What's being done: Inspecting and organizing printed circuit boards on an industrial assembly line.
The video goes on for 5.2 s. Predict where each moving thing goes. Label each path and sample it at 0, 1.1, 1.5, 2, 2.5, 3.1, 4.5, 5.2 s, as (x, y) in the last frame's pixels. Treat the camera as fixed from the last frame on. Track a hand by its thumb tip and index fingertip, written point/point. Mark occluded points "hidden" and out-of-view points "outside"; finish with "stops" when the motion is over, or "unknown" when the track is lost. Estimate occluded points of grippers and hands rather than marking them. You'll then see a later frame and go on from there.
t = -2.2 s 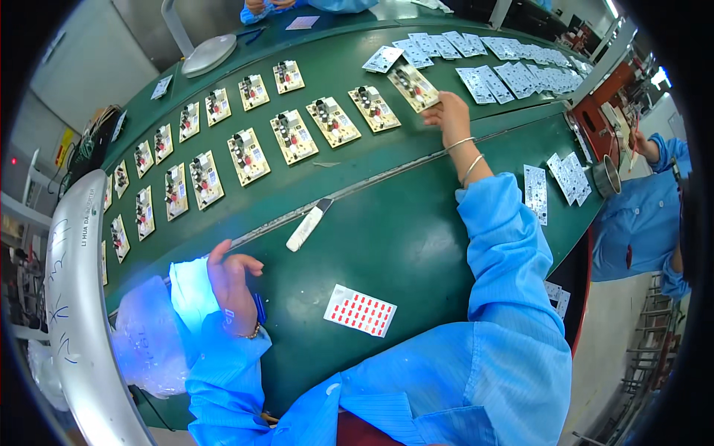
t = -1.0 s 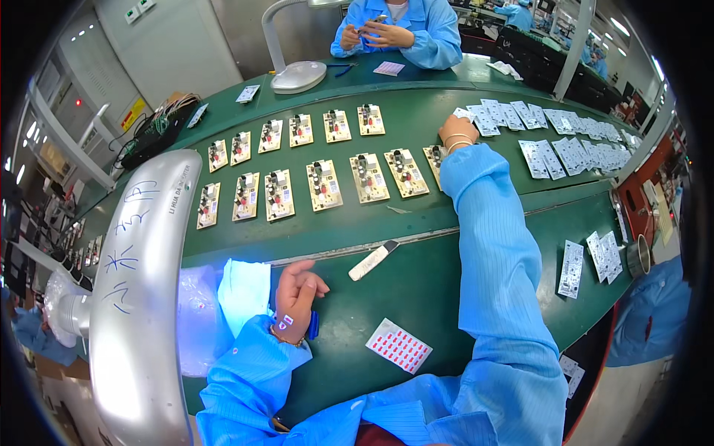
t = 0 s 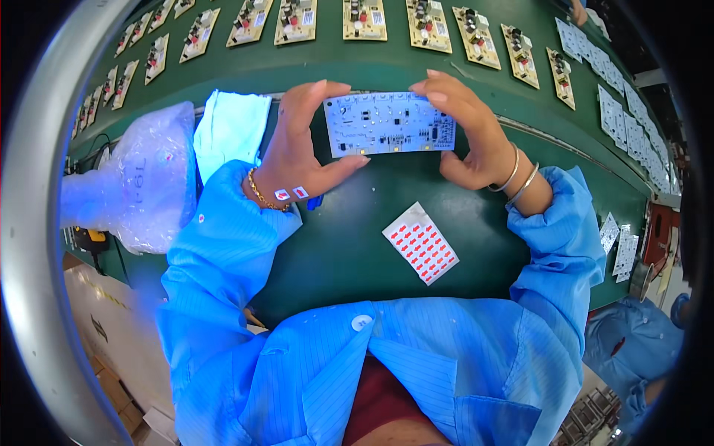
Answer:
circuit board with cream top and white underside: (389, 124) (387, 128) (398, 128) (402, 128) (394, 126) (385, 129) (320, 110) (363, 103)
left hand: (350, 152)/(322, 76) (349, 158)/(302, 84) (357, 171)/(340, 93) (354, 167)/(332, 89) (352, 164)/(297, 75) (354, 158)/(328, 92) (295, 83)/(320, 98) (314, 112)/(360, 122)
right hand: (453, 144)/(427, 95) (434, 155)/(446, 69) (445, 163)/(464, 70) (440, 156)/(459, 74) (431, 148)/(445, 69) (437, 147)/(435, 79) (400, 85)/(371, 119) (413, 42)/(390, 42)

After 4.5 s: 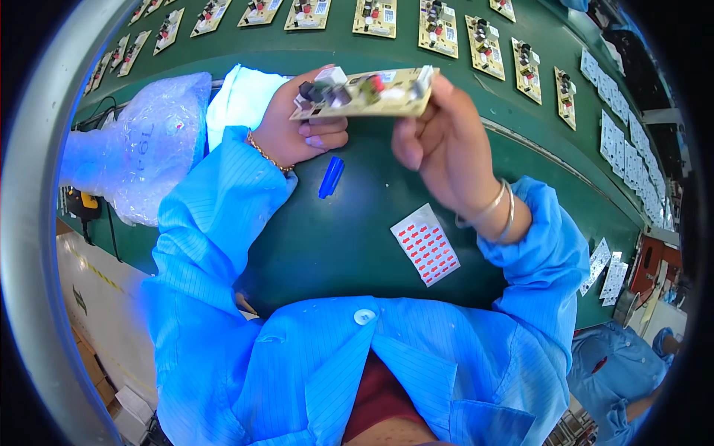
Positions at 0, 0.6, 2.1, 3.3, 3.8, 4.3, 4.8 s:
circuit board with cream top and white underside: (363, 95) (408, 95) (544, 7) (542, 18) stops
circuit board with cream top and white underside: (607, 137) (607, 137) (607, 137) (613, 132) (614, 134) (594, 88) (469, 132)
left hand: (323, 70)/(347, 88) (347, 99)/(385, 117) (336, 76)/(361, 88) (337, 77)/(343, 96) (345, 86)/(343, 98) (344, 91)/(347, 79) (380, 159)/(380, 79)
right hand: (436, 86)/(402, 114) (444, 49)/(422, 45) (536, 13)/(534, 14) (590, 133)/(608, 140) (591, 132)/(611, 142) (546, 107)/(577, 92) (454, 160)/(469, 111)

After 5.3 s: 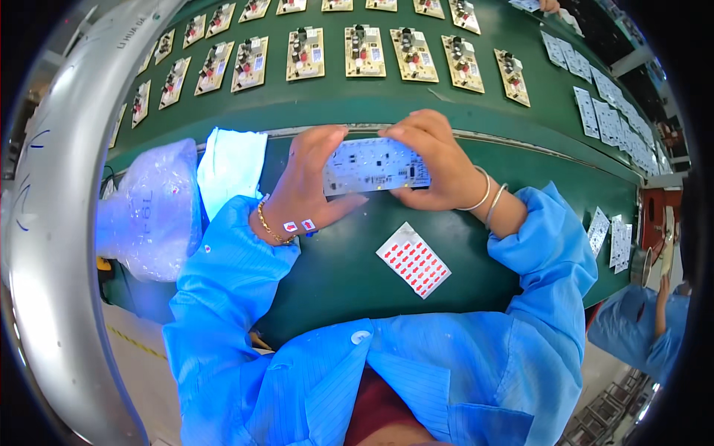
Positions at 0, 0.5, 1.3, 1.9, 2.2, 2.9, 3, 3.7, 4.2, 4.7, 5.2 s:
circuit board with cream top and white underside: (376, 165) (370, 156) (274, 172) hidden hidden hidden hidden hidden hidden hidden hidden
small pile of white circuit boards: (620, 244) (620, 244) (620, 244) (620, 244) (620, 244) (613, 229) (613, 229) (625, 242) stops
left hand: (357, 196)/(341, 129) (355, 190)/(326, 131) (279, 207)/(220, 168) unknown
right hand: (402, 181)/(389, 133) (409, 172)/(418, 114) (413, 165)/(406, 114) (361, 182)/(358, 141) (606, 208)/(617, 207) (600, 222)/(612, 230) (602, 223)/(614, 234) (577, 240)/(587, 234) (579, 237)/(592, 232) (579, 244)/(609, 247) (582, 244)/(589, 242)

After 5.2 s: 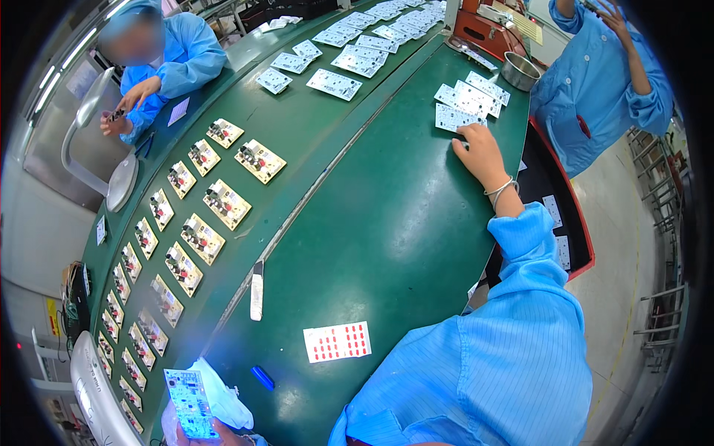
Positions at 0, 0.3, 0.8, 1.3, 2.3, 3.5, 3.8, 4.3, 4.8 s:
circuit board with cream top and white underside: hidden hidden hidden hidden hidden (202, 392) (203, 391) (198, 365) (209, 371)
right hand: (456, 143)/(460, 134) (449, 145)/(450, 138) (447, 147)/(448, 139) (450, 146)/(449, 139) (450, 145)/(450, 137) (450, 142)/(451, 134) (450, 143)/(450, 133) (410, 176)/(415, 169) (380, 168)/(385, 165)

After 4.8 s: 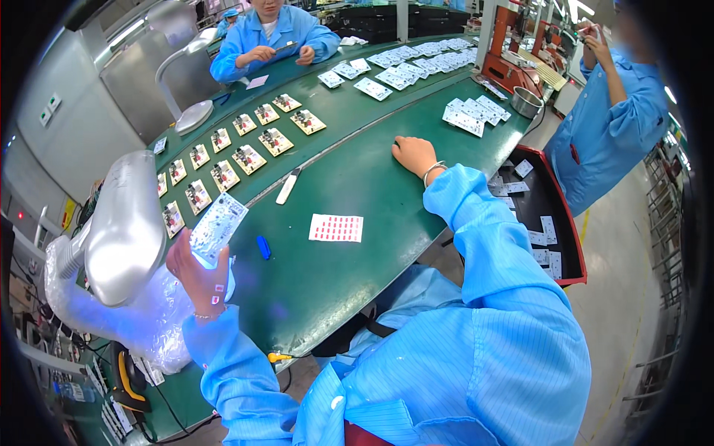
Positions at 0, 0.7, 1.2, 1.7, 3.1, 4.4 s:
circuit board with cream top and white underside: (218, 229) (222, 228) (223, 233) (227, 246) (206, 229) (273, 125)
left hand: (220, 250)/(185, 229) (228, 252)/(192, 230) (228, 260)/(196, 238) (233, 261)/(198, 252) (179, 261)/(193, 257) (195, 270)/(218, 261)
right hand: (397, 146)/(402, 148) (397, 133)/(401, 136) (387, 127)/(390, 125) (389, 119)/(388, 117) (226, 227)/(203, 213) (293, 116)/(285, 116)

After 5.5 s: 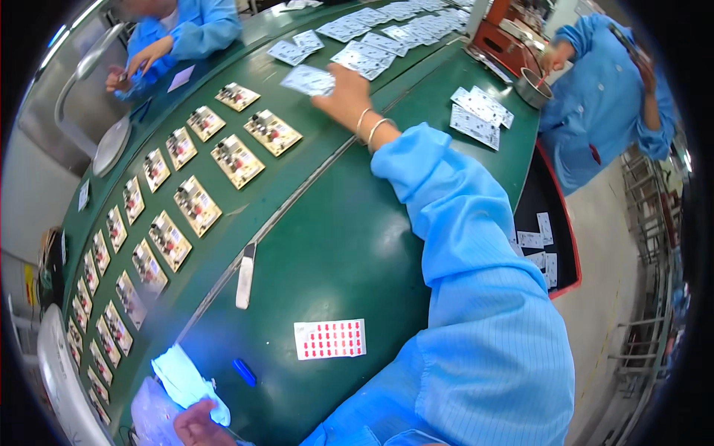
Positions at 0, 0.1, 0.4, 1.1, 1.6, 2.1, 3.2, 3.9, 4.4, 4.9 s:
circuit board with cream top and white underside: (310, 81) (257, 110) (193, 394) (167, 395) (163, 407) (165, 406) (167, 401) (166, 400) (177, 395) (189, 391)
left hand: (198, 430)/(198, 411) (196, 427)/(190, 410) (208, 410)/(159, 404) (193, 411)/(148, 415) (203, 411)/(141, 436) (204, 409)/(144, 434) (154, 430)/(172, 387) (158, 432)/(169, 389) (169, 435)/(178, 382) (163, 422)/(188, 370)
right hand: (320, 97)/(334, 68) (278, 140)/(281, 95) (214, 378)/(173, 373) (192, 377)/(137, 369) (194, 374)/(137, 346) (196, 370)/(141, 339) (193, 355)/(160, 348) (190, 354)/(161, 348) (181, 344)/(170, 335) (216, 371)/(162, 348)

